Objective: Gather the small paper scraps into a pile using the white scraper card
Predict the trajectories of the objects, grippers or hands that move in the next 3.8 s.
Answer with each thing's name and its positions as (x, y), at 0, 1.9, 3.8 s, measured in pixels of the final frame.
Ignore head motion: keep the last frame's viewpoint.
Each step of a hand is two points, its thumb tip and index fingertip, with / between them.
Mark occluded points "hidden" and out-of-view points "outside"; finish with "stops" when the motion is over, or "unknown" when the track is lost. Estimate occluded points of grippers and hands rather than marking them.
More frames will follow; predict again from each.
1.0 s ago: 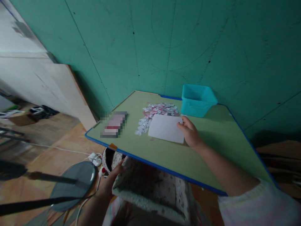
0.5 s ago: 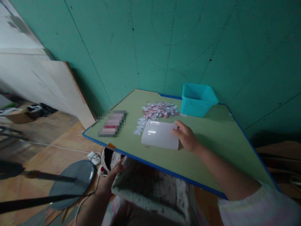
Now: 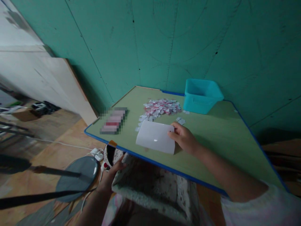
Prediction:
white scraper card: (156, 137) (148, 142) (166, 113)
right hand: (168, 133)/(171, 133) (161, 139)/(163, 140) (176, 110)/(176, 108)

